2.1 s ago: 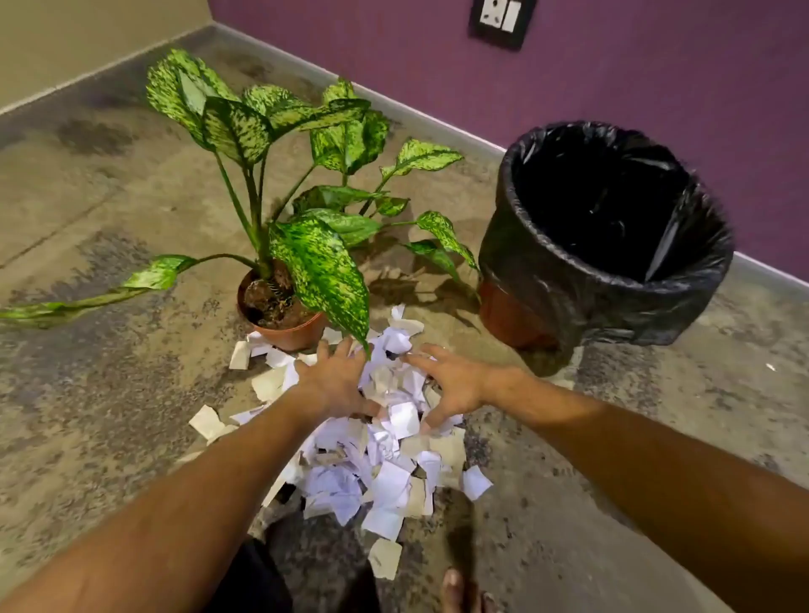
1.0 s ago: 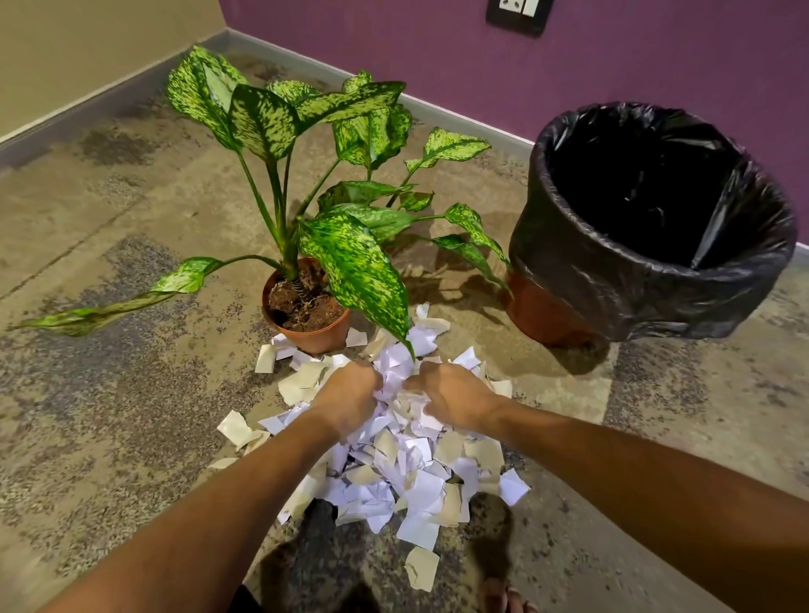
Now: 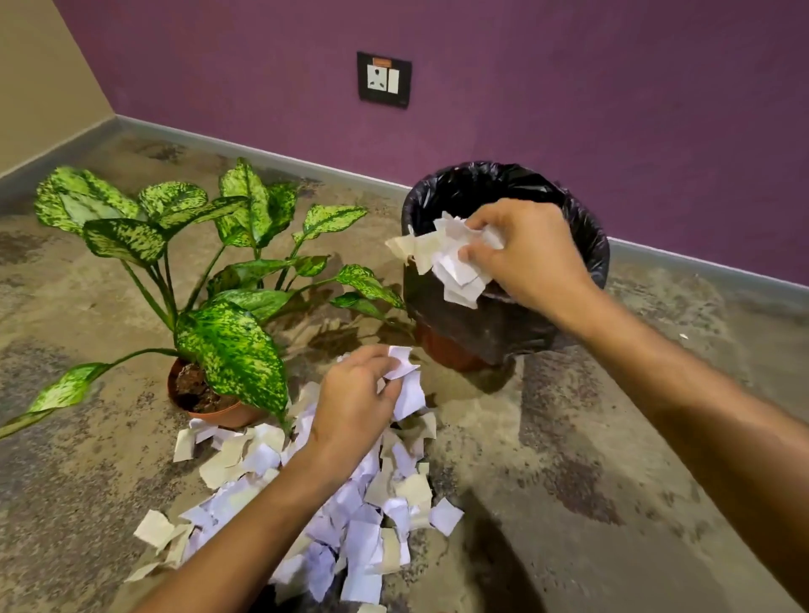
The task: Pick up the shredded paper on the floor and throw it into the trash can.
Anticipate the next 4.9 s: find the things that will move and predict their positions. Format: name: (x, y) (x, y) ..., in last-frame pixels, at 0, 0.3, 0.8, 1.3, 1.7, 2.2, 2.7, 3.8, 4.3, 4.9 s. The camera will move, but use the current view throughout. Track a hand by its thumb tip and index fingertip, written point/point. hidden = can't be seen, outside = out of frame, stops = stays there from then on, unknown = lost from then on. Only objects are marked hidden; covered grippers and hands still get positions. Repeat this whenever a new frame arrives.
pile of torn paper scraps: (335, 506) (335, 506) (335, 506) (335, 506) (335, 506) (334, 490) (326, 494) (327, 509) (322, 512) (348, 487)
handful of paper scraps: (449, 257) (494, 247) hidden hidden hidden hidden hidden hidden hidden hidden
handful of white paper scraps: (404, 383) (466, 315) (496, 234) hidden hidden hidden hidden hidden hidden hidden
left hand: (396, 373)/(396, 359) (449, 317)/(449, 299) (492, 229)/(486, 205) (451, 428)/(460, 409) (333, 441)/(330, 411) (234, 474)/(216, 434) (238, 486)/(176, 439) (278, 490)/(239, 441) (245, 482)/(228, 455) (308, 568)/(270, 471)
right hand: (463, 242)/(470, 220) (507, 233)/(505, 225) (532, 227)/(530, 207) (462, 352)/(445, 349) (401, 399)/(388, 378) (360, 349)/(373, 320) (329, 375)/(341, 350) (283, 440)/(283, 403) (313, 463)/(304, 411) (340, 530)/(298, 507)

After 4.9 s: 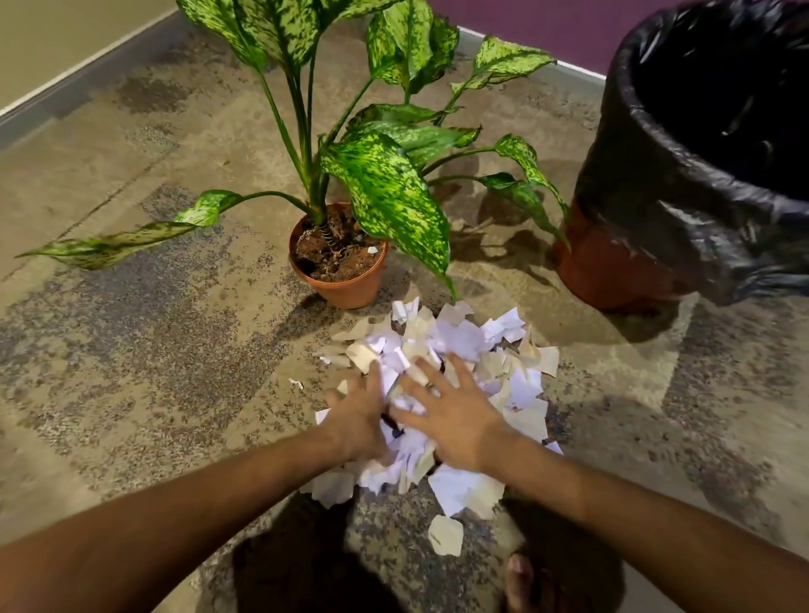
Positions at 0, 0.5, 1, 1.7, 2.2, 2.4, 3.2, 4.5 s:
pile of torn paper scraps: (442, 398) (437, 383) (449, 366) (457, 366) (468, 342) (459, 345) (476, 338) (488, 348)
left hand: (397, 462)/(371, 359) (353, 447)/(361, 351) (358, 474)/(346, 366) (329, 474)/(311, 443) (370, 413)/(355, 400) (290, 404)/(282, 394) (358, 376)/(356, 382) (464, 387)/(497, 324)
right hand: (432, 437)/(394, 401) (437, 481)/(409, 414) (447, 434)/(423, 405) (402, 500)/(373, 458) (445, 398)/(436, 351) (417, 399)/(410, 343) (447, 408)/(431, 398) (566, 397)/(540, 355)

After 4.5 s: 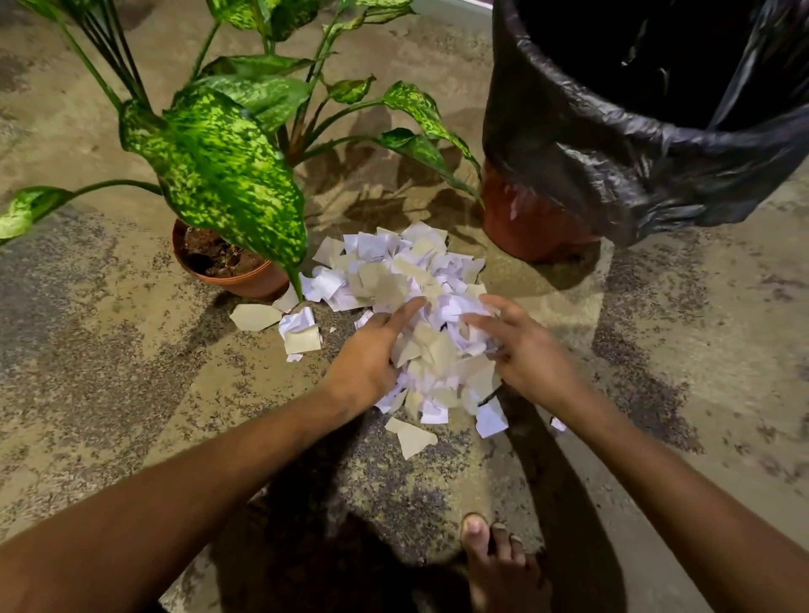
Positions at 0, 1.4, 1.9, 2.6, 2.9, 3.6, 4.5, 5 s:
pile of torn paper scraps: (415, 322) (485, 333) (485, 333) (416, 307) (403, 304) (409, 309) (470, 326) (470, 326)
handful of white paper scraps: hidden hidden hidden hidden hidden (388, 328) (504, 239) (771, 1)
left hand: (400, 364)/(422, 295) (614, 19)/outside (665, 17)/outside (437, 398)/(446, 313) (427, 366)/(433, 319) (383, 321)/(396, 313) (473, 259)/(494, 244) (721, 5)/outside
right hand: (500, 357)/(470, 319) (717, 41)/outside (682, 254)/(648, 246) (483, 399)/(483, 310) (454, 371)/(442, 317) (486, 314)/(480, 299) (699, 72)/outside (569, 341)/(568, 325)

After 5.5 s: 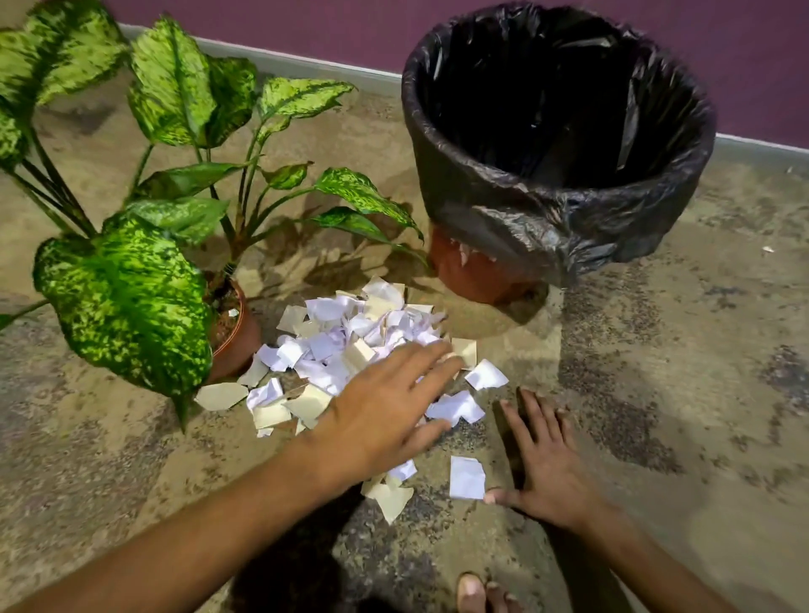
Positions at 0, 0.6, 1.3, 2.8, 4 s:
pile of torn paper scraps: (360, 360) (345, 370) (349, 364) (400, 402) (400, 402)
handful of white paper scraps: hidden hidden (359, 405) (456, 286) hidden
left hand: (451, 418)/(457, 349) (385, 490)/(399, 407) (350, 410)/(364, 380) (427, 294)/(450, 262) (465, 345)/(455, 314)
right hand: (482, 500)/(505, 401) (405, 402)/(404, 315) (440, 379)/(405, 365) (561, 93)/(538, 77) (514, 440)/(502, 423)

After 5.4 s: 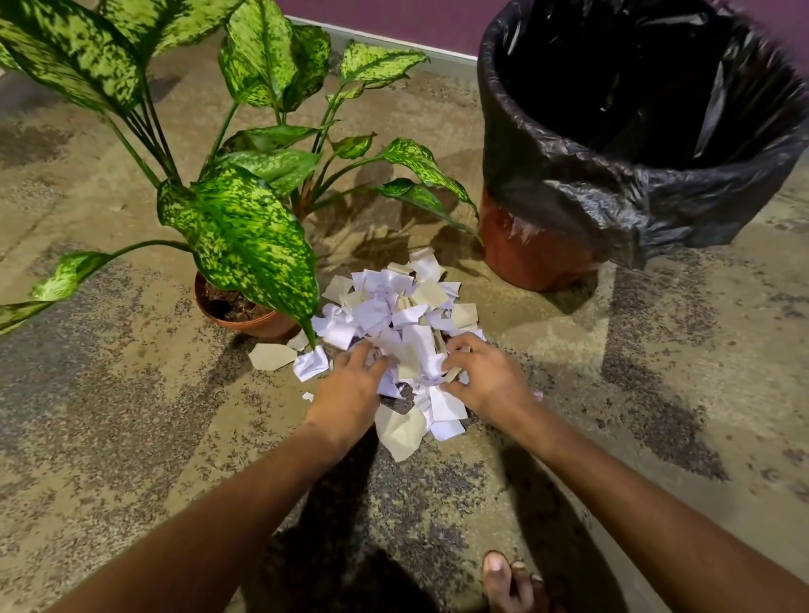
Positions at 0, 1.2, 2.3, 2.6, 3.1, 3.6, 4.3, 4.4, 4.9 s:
pile of torn paper scraps: (394, 341) (431, 355) (431, 355) (431, 355) (403, 341) (386, 346) (385, 354) (386, 354) (386, 346)
handful of paper scraps: (440, 367) (635, 15) hidden hidden hidden hidden hidden hidden hidden
handful of white paper scraps: (383, 367) (444, 303) (654, 118) hidden hidden hidden hidden hidden hidden
left hand: (367, 389)/(386, 348) (432, 301)/(438, 284) (642, 95)/(695, 16) (600, 213)/(626, 176) (414, 395)/(365, 310) (360, 385)/(327, 320) (358, 423)/(336, 336) (364, 431)/(352, 341) (374, 392)/(380, 371)
right hand: (443, 384)/(443, 371) (637, 17)/outside (663, 256)/(644, 229) (540, 389)/(543, 349) (476, 422)/(509, 326) (405, 424)/(391, 343) (426, 445)/(412, 349) (415, 436)/(395, 348) (408, 400)/(394, 373)

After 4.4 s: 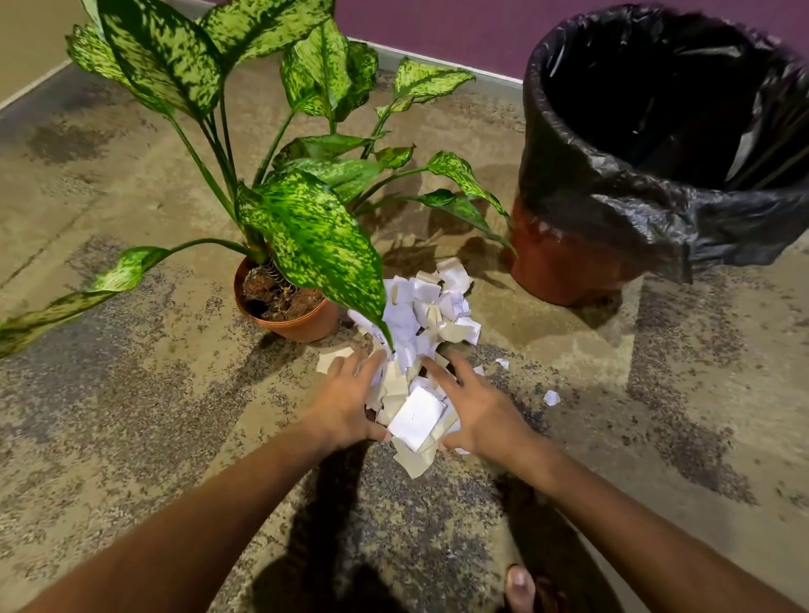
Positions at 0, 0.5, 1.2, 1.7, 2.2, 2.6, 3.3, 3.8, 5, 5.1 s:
pile of torn paper scraps: (415, 360) (415, 352) (449, 381) (449, 381) (449, 381) (449, 381) (415, 350) (415, 348) (415, 318) (415, 318)
handful of paper scraps: hidden (432, 397) (579, 230) (662, 156) hidden hidden hidden hidden hidden hidden
handful of paper scraps: hidden (402, 396) (450, 328) (609, 200) (737, 76) hidden hidden hidden hidden hidden
handful of white paper scraps: hidden hidden hidden hidden hidden hidden hidden (431, 404) (662, 184) (707, 141)
handful of paper scraps: hidden hidden hidden hidden hidden hidden hidden (400, 411) (504, 278) (541, 247)
left hand: (389, 436)/(380, 346) (402, 397)/(408, 377) (436, 322)/(431, 329) (568, 198)/(584, 189) (679, 88)/(727, 31) (584, 279)/(618, 256) (411, 462)/(384, 371) (403, 444)/(403, 359) (492, 296)/(489, 286) (524, 265)/(527, 254)
right hand: (440, 443)/(424, 354) (435, 407)/(421, 379) (601, 248)/(585, 212) (751, 103)/(719, 55) (584, 414)/(565, 391) (533, 414)/(569, 370) (425, 472)/(422, 379) (443, 429)/(414, 363) (677, 163)/(666, 157) (723, 113)/(719, 102)

